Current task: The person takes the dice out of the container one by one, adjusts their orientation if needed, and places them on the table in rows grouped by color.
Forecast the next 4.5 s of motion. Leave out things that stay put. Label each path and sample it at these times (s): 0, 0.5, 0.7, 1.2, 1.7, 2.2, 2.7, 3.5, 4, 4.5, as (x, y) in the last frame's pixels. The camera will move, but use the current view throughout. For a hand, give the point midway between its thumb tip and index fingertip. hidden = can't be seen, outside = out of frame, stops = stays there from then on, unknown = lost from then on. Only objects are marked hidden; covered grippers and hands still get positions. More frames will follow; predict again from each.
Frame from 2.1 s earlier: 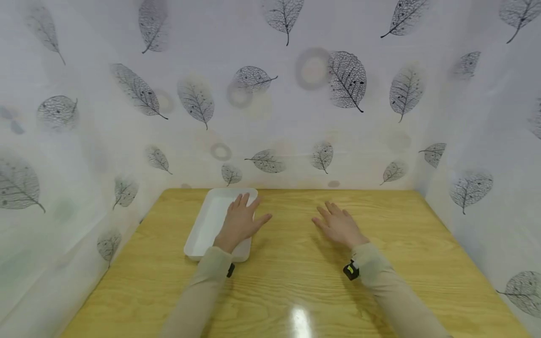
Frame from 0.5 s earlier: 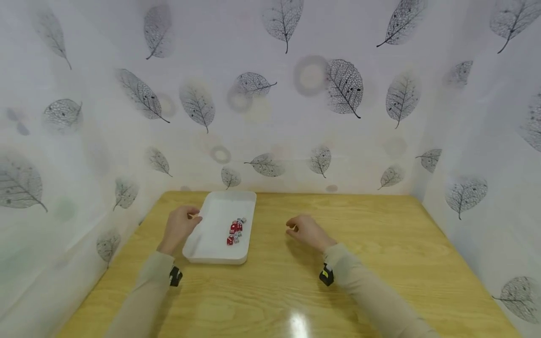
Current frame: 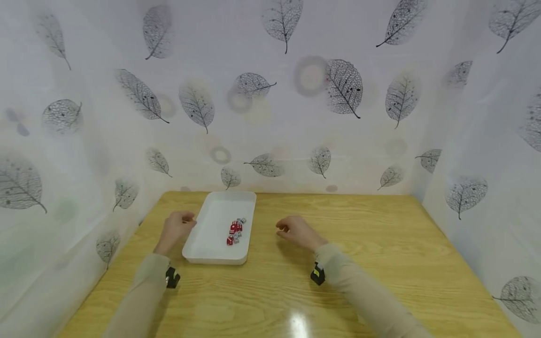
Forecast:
red translucent die: (230, 241) (230, 241) (230, 241) (230, 241) (230, 241) (229, 241) (230, 243) (240, 224) (257, 218) (271, 220)
right hand: (276, 231) (259, 231) (253, 231) (242, 233) (228, 239) (227, 244) (228, 245) (235, 227) (254, 220) (268, 222)

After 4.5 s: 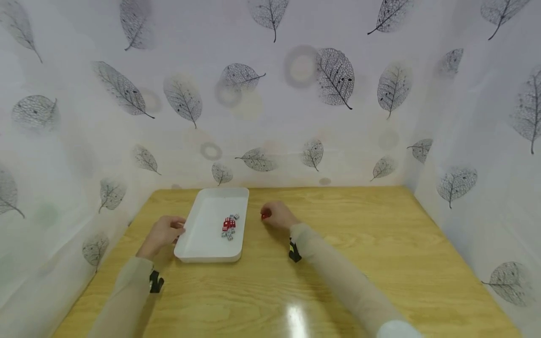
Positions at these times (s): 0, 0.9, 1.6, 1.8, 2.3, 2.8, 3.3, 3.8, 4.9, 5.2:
right hand: (262, 218) (263, 217) (260, 215) (260, 215) (260, 215) (260, 215) (261, 213) (255, 208) (230, 219) (228, 223)

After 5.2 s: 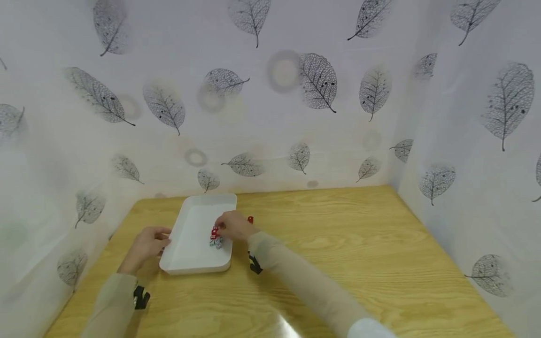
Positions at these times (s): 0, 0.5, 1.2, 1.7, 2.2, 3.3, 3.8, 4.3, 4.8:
small red die: (213, 237) (213, 237) (213, 236) (214, 236) (215, 237) (214, 235) (217, 227) (223, 224) (238, 218)
right hand: (215, 231) (214, 236) (210, 237) (211, 238) (212, 238) (210, 238) (214, 229) (220, 228) (235, 222)

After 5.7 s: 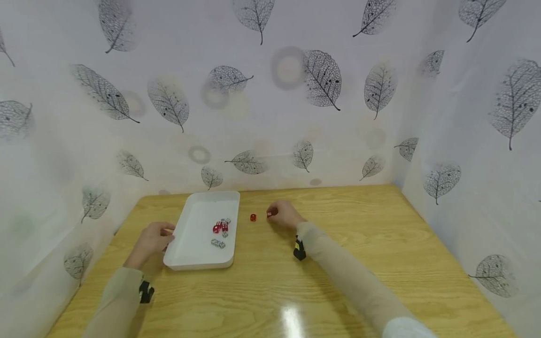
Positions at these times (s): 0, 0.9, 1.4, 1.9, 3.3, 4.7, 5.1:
right hand: (267, 218) (267, 218) (268, 218) (273, 218) (235, 225) (222, 230) (223, 231)

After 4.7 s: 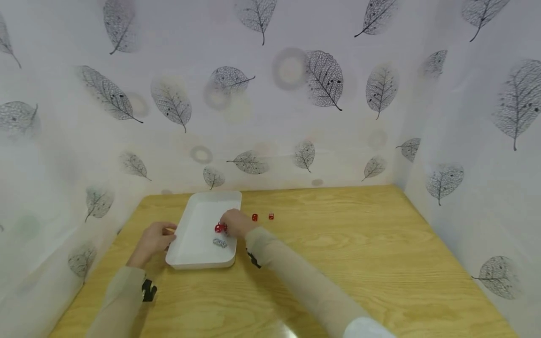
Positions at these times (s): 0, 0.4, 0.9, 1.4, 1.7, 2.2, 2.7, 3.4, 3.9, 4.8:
red die with white pips: (225, 228) (225, 229) (225, 225) (233, 222) (249, 222) (276, 218) (287, 213) stops
right hand: (224, 229) (225, 231) (221, 229) (231, 224) (246, 226) (272, 222) (286, 217) (287, 216) (289, 216) (287, 229)

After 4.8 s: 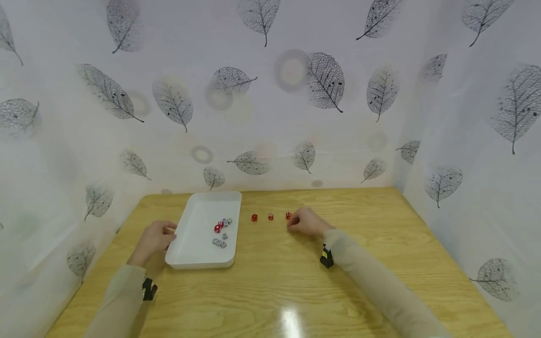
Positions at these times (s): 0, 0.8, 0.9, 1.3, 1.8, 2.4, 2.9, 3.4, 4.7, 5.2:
red die with white pips: (217, 229) (217, 229) (217, 229) (217, 229) (217, 229) (217, 229) (218, 232) (218, 229) (262, 224) (285, 222)
right hand: (287, 230) (258, 238) (254, 237) (233, 230) (223, 225) (212, 231) (215, 236) (214, 234) (257, 226) (281, 224)

